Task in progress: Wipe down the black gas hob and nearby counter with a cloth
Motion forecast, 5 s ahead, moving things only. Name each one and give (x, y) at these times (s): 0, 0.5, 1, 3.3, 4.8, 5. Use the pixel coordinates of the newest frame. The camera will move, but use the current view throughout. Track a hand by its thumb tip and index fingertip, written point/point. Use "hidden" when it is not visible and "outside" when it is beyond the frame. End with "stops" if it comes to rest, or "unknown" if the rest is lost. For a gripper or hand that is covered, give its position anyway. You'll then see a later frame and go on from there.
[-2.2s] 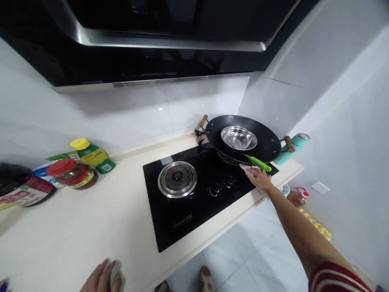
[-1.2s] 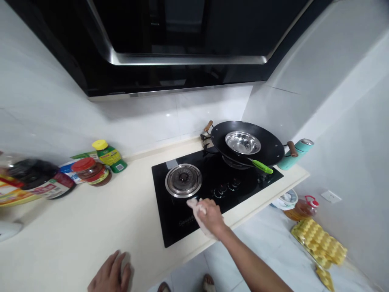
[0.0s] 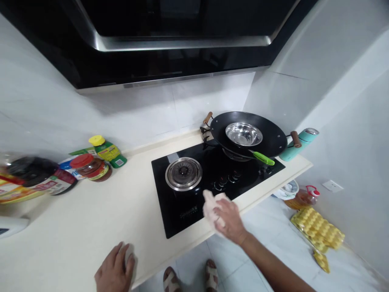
pale pink cloth: (213, 208) (261, 186) (183, 234) (170, 157) (196, 165) (189, 156)
left hand: (127, 256)/(128, 246) (129, 256)/(128, 246) (128, 255)/(129, 246) (114, 237)/(113, 224) stops
right hand: (215, 222)/(212, 212) (258, 185)/(264, 181) (180, 260)/(182, 242) (167, 159)/(169, 153) (195, 163)/(199, 159) (188, 157)/(191, 153)

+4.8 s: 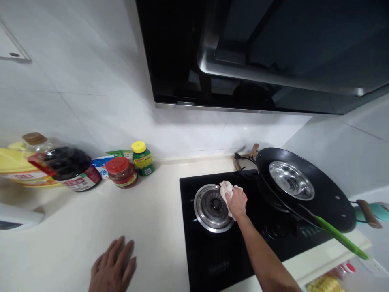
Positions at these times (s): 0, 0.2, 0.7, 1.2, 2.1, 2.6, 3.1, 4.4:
pale pink cloth: (228, 195) (221, 182) (199, 178) (187, 198) (229, 212) (222, 193) (197, 200) (189, 247)
right hand: (228, 194)/(232, 189) (220, 183)/(223, 178) (196, 180)/(199, 173) (180, 210)/(185, 197) (233, 206)/(233, 204) (220, 183)/(221, 183) (190, 196)/(190, 192) (233, 233)/(231, 227)

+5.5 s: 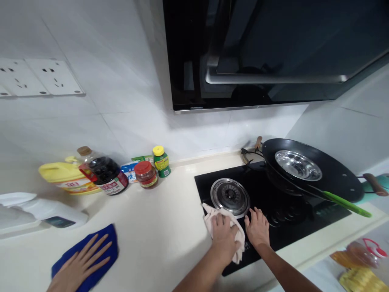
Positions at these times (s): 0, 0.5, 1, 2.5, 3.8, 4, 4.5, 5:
pale pink cloth: (224, 230) (201, 203) (212, 173) (171, 191) (184, 186) (188, 202) (201, 259) (174, 192)
left hand: (243, 246)/(241, 227) (213, 207)/(209, 196) (221, 174)/(218, 167) (177, 187)/(171, 182) (193, 181)/(190, 176) (200, 200)/(198, 191) (213, 267)/(212, 247) (183, 189)/(178, 183)

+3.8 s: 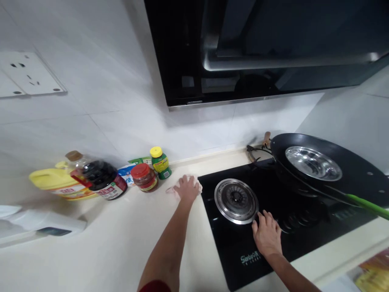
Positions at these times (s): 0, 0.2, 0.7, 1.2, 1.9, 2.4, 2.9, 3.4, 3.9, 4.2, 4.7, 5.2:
pale pink cloth: (186, 188) (191, 206) (206, 270) (175, 195) (194, 247) (165, 212) (133, 203) (158, 238) (160, 269) (142, 223) outside outside
left hand: (196, 183)/(192, 178) (203, 204)/(201, 194) (219, 281)/(217, 257) (185, 192)/(179, 185) (207, 252)/(201, 233) (172, 212)/(166, 201) (143, 197)/(135, 193) (165, 237)/(161, 223) (165, 271)/(159, 252) (150, 218)/(143, 209) outside outside/(131, 288)
right hand: (256, 221)/(257, 214) (256, 221)/(257, 214) (256, 221)/(258, 215) (256, 222)/(258, 215) (256, 223)/(258, 216) (256, 223)/(258, 216) (256, 224)/(258, 216) (256, 223)/(259, 216) (257, 223)/(260, 216) (256, 223)/(259, 215) (257, 224)/(259, 215) (262, 239)/(256, 225)

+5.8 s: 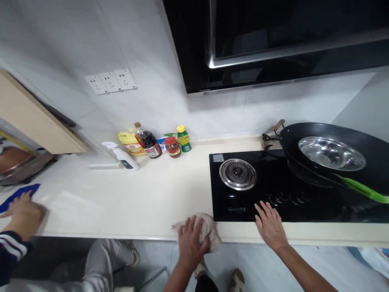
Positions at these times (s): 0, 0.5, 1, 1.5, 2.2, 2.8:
pale pink cloth: (201, 232) (169, 226) (238, 239) (210, 235) (232, 211) (254, 195)
left hand: (202, 236)/(201, 220) (172, 226)/(167, 217) (254, 260)/(255, 241) (215, 246)/(218, 232) (215, 208)/(213, 196) (184, 210)/(183, 202)
right hand: (257, 216)/(255, 205) (257, 216)/(255, 205) (258, 214)/(254, 204) (258, 213)/(253, 205) (258, 208)/(254, 201) (240, 200)/(243, 186)

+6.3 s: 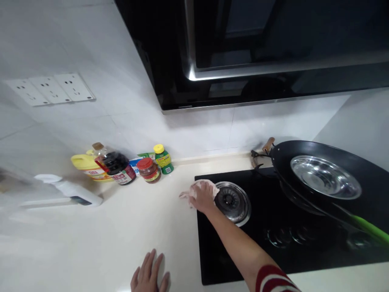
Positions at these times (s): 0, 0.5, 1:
pale pink cloth: (202, 193) (231, 271) (200, 207)
right hand: (190, 198)/(193, 187) outside/(217, 267) (192, 211)/(190, 203)

